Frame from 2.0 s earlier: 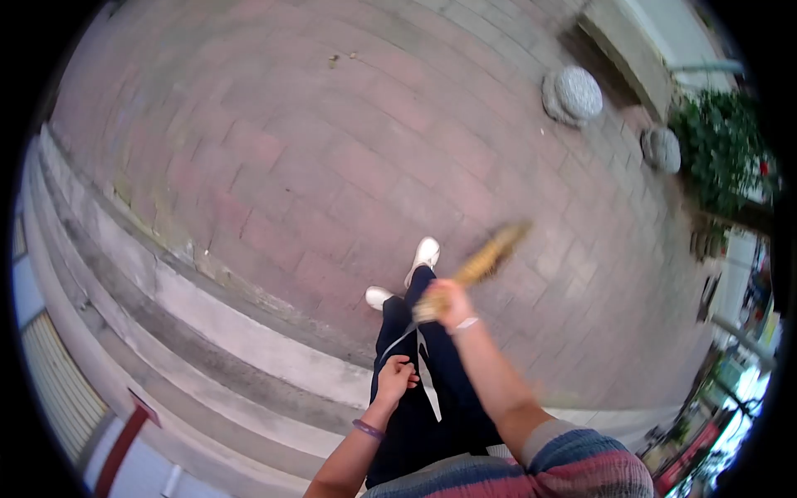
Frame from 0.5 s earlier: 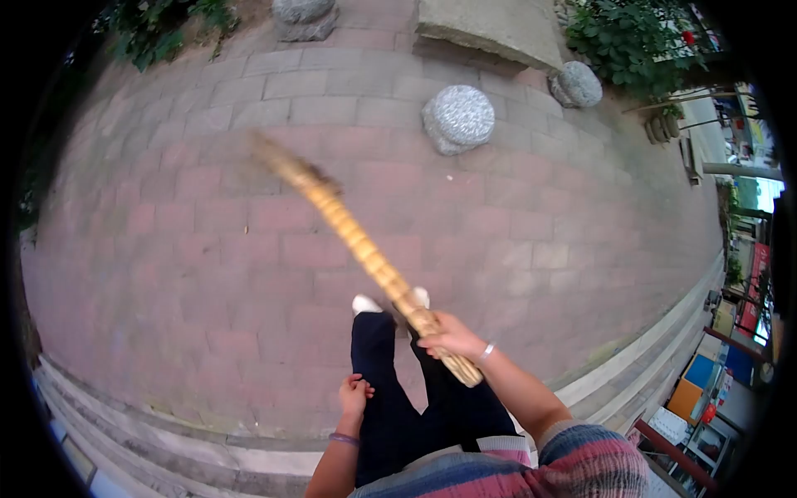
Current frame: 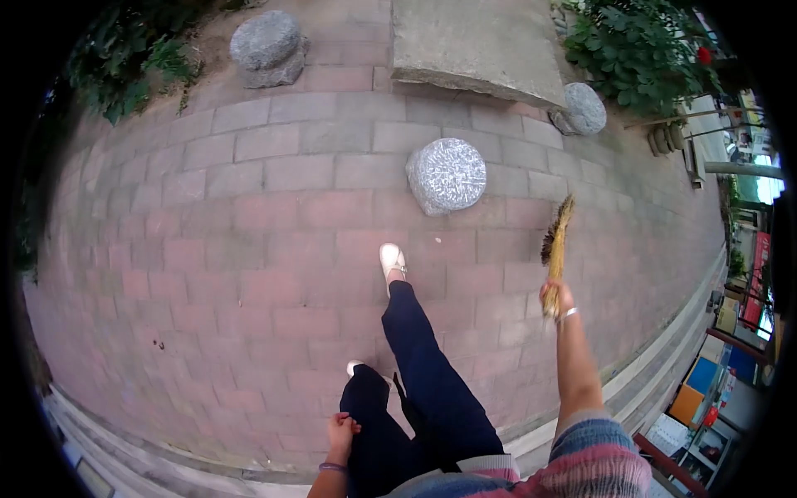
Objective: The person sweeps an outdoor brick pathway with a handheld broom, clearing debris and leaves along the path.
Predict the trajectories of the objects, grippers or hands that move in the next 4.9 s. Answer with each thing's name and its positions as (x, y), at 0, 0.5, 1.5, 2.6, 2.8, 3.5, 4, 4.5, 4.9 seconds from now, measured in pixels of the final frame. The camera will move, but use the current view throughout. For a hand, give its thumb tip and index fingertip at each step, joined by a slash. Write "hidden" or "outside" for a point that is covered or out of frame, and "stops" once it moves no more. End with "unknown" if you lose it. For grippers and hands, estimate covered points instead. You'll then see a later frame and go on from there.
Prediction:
yellow straw broom: (557, 255) (487, 113) (328, 117) (176, 318) (132, 314) (95, 267) (81, 281) (190, 349) (169, 311)
left hand: (350, 418)/(348, 413) (372, 371)/(370, 367) (337, 382)/(337, 376) (300, 395)/(299, 388) (266, 388)/(263, 381) (200, 317)/(203, 314) (124, 299)/(126, 286) (127, 274)/(147, 281) (120, 255)/(127, 254)
right hand: (550, 278)/(549, 282) (467, 126)/(466, 129) (349, 177)/(352, 175) (193, 363)/(197, 363) (155, 339)/(160, 335) (103, 286)/(106, 286) (89, 275)/(93, 273) (160, 299)/(165, 296) (145, 277)/(147, 272)

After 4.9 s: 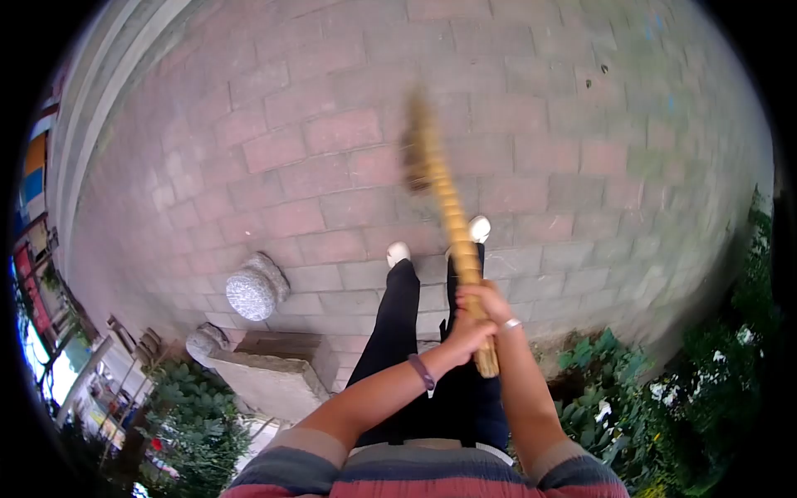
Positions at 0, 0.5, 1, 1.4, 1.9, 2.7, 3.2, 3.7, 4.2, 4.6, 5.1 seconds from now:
yellow straw broom: (453, 218) (390, 194) (503, 155) (512, 88) outside outside outside outside outside outside outside
left hand: (493, 324)/(491, 313) (468, 312)/(454, 294) (541, 259)/(532, 247) (543, 230)/(528, 215) (519, 62)/(516, 65) outside outside (558, 1)/(546, 8) outside outside outside
right hand: (461, 287)/(460, 289) (416, 269)/(417, 269) (511, 212)/(509, 217) (505, 166)/(507, 168) (484, 42)/(484, 50) outside outside outside outside outside outside

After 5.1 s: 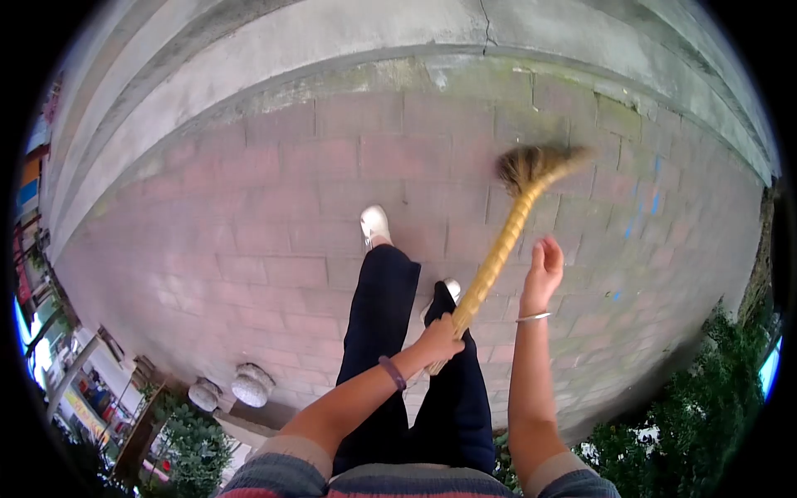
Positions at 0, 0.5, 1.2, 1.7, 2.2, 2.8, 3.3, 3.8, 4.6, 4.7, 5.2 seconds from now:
yellow straw broom: (502, 247) (489, 207) (483, 198) (495, 260) (405, 224) (582, 305) (480, 337) (479, 344) (468, 321) (491, 308) (529, 259)
left hand: (460, 345)/(449, 330) (417, 308)/(414, 295) (421, 301)/(416, 290) (433, 361)/(430, 343) (463, 364)/(449, 353) (541, 390)/(535, 382) (507, 431)/(504, 426) (529, 430)/(518, 424) (508, 406)/(506, 399) (518, 397)/(515, 390) (531, 378)/(522, 368)
right hand: (538, 244)/(548, 237) (409, 140)/(417, 140) (407, 131)/(408, 133) (510, 246)/(511, 253) (398, 262)/(402, 261) (550, 332)/(550, 333) (481, 385)/(479, 385) (489, 401)/(486, 400) (465, 367)/(466, 369) (489, 355)/(488, 354) (518, 328)/(515, 322)

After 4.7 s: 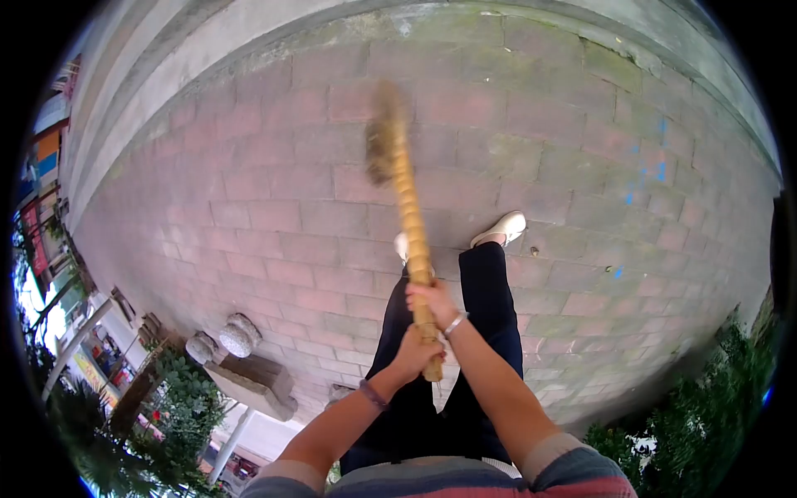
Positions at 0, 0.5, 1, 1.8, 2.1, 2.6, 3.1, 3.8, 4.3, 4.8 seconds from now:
yellow straw broom: (412, 227) (438, 158) (636, 198) (638, 243) (615, 132) (697, 146) (736, 257) (537, 282) (673, 325) (573, 364)
left hand: (441, 345)/(438, 334) (447, 314)/(438, 300) (587, 266)/(585, 253) (579, 316)/(576, 300) (625, 252)/(624, 242) (686, 243)/(683, 228) (726, 235)/(722, 229) (605, 257)/(604, 244) (684, 288)/(682, 290) (613, 347)/(613, 342)
right hand: (411, 286)/(411, 286) (421, 238)/(424, 235) (605, 205)/(601, 208) (603, 258)/(601, 260) (605, 180)/(599, 182) (683, 177)/(677, 176) (734, 228)/(726, 231) (546, 219)/(546, 217) (689, 294)/(683, 291) (598, 337)/(599, 334)

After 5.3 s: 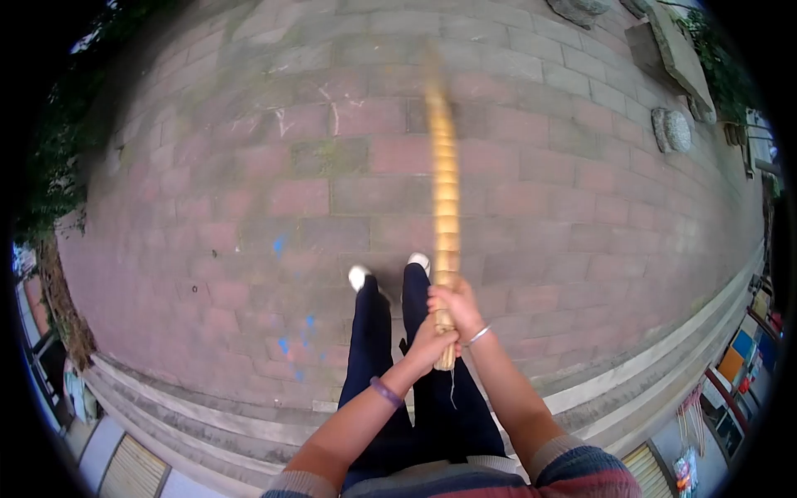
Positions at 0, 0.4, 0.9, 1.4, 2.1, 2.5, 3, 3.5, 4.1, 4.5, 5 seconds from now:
yellow straw broom: (446, 205) (468, 158) (442, 43) (551, 33) outside (298, 30) outside (148, 60) (127, 58) (195, 49) (107, 106)
left hand: (457, 334)/(457, 321) (440, 243)/(441, 243) (446, 147)/(447, 145) (539, 41)/(539, 48) (479, 8)/(476, 10) (299, 65)/(300, 71) (226, 20)/(231, 20) (166, 35)/(168, 37) (152, 16)/(157, 28) outside (116, 64)/(119, 66)
right hand: (433, 288)/(435, 286) (433, 211)/(434, 214) (421, 103)/(426, 107) (532, 53)/(531, 56) (438, 0)/(442, 5) (286, 73)/(291, 74) (227, 23)/(232, 24) (156, 59)/(159, 57) (147, 43)/(148, 41) (212, 8)/(215, 6) (122, 86)/(123, 84)

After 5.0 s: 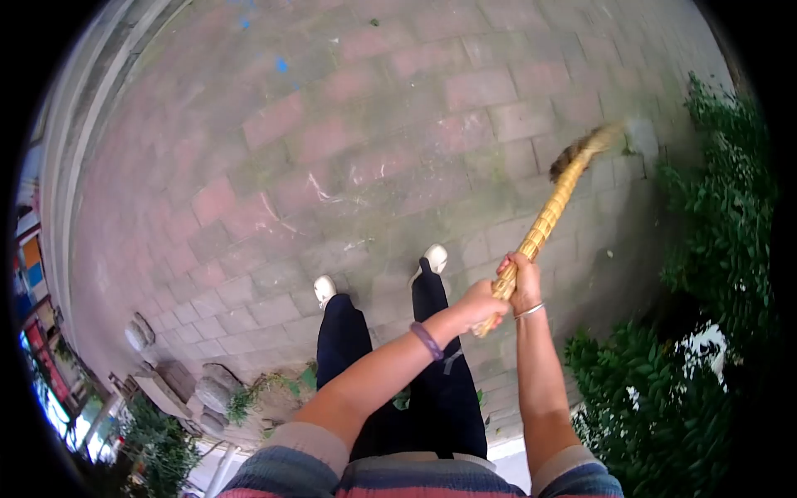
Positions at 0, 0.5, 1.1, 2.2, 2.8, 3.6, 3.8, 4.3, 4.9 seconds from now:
yellow straw broom: (545, 222) (334, 199) (344, 52) outside outside outside outside outside outside
left hand: (506, 312)/(504, 301) (420, 255)/(418, 253) (390, 156)/(377, 151) outside outside outside outside outside outside
right hand: (510, 255)/(509, 257) (363, 247)/(364, 251) (344, 114)/(350, 115) (305, 10)/(309, 15) outside outside outside outside outside

